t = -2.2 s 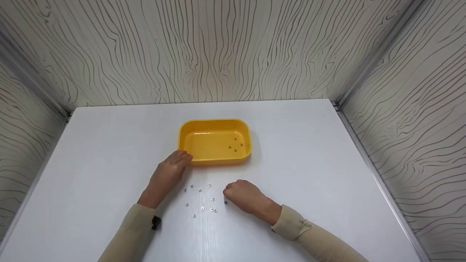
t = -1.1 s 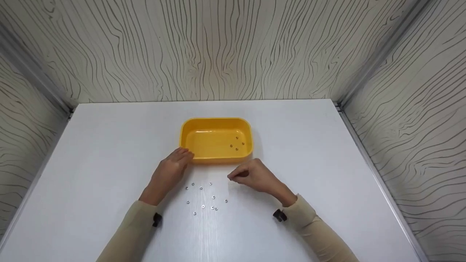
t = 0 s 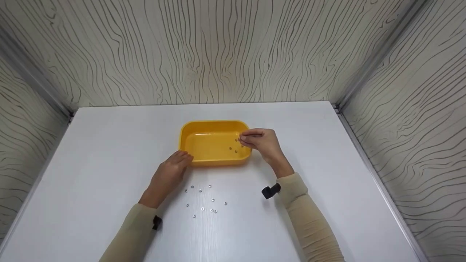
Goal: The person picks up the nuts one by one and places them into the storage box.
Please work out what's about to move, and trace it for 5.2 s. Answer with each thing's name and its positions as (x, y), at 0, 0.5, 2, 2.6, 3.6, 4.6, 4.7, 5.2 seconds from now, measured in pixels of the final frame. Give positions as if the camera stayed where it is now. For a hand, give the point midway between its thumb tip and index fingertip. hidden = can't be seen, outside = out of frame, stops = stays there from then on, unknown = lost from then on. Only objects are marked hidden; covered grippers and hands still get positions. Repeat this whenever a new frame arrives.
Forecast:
small metal nut: (240, 140) (242, 141) (242, 155) stops
small metal nut: (226, 203) (226, 203) (226, 203) hidden hidden (240, 158) (239, 154) (238, 139)
right hand: (247, 141) (248, 142) (230, 202) (233, 214) (237, 213) (245, 166) (245, 161) (245, 140)

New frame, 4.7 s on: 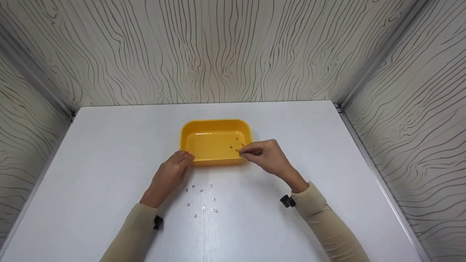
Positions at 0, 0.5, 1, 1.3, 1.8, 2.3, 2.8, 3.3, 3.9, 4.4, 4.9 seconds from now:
small metal nut: (240, 154) (239, 138) (238, 135) (239, 139) (240, 145) (241, 152) stops
right hand: (246, 161) (246, 140) (244, 138) (244, 137) (235, 157) (220, 197) (224, 220) (225, 219) (227, 216) stops

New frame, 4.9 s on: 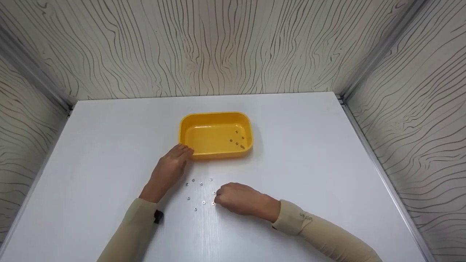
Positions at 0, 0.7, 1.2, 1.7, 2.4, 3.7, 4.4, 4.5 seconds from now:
small metal nut: hidden (223, 185) (236, 143) (242, 131) (247, 132) hidden (240, 140) (240, 140)
right hand: (227, 208) (231, 191) (242, 148) (248, 131) (253, 131) (233, 158) (219, 192) (218, 196)

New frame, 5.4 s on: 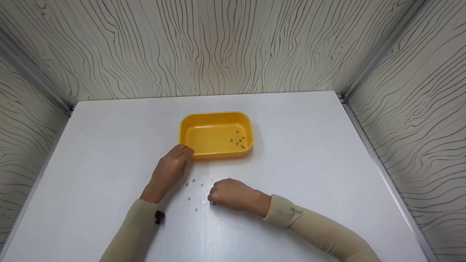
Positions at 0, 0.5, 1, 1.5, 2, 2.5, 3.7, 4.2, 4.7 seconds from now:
small metal nut: hidden hidden hidden hidden hidden (217, 179) (239, 132) stops
right hand: (222, 207) (219, 206) (222, 206) (222, 208) (222, 203) (225, 185) (246, 136) (246, 132) (248, 132)

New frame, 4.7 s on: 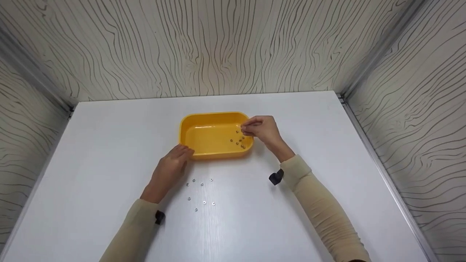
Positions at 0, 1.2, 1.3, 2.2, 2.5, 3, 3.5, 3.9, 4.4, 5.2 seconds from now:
small metal nut: (242, 130) (238, 142) stops
small metal nut: (213, 204) (213, 204) (213, 204) hidden hidden hidden hidden hidden hidden (237, 153)
right hand: (248, 132) (228, 173) (226, 179) (220, 214) (221, 216) (221, 215) (220, 211) (222, 212) (227, 201) (244, 159)

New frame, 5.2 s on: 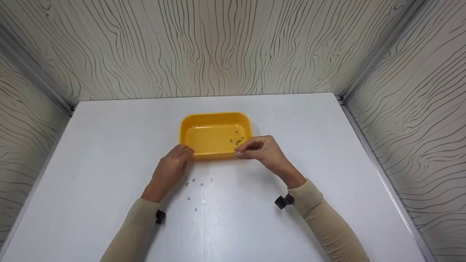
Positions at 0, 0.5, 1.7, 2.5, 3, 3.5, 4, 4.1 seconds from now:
small metal nut: (237, 153) (243, 134) (243, 140) stops
right hand: (243, 159) (250, 138) (248, 134) (225, 171) (216, 185) (218, 188) stops

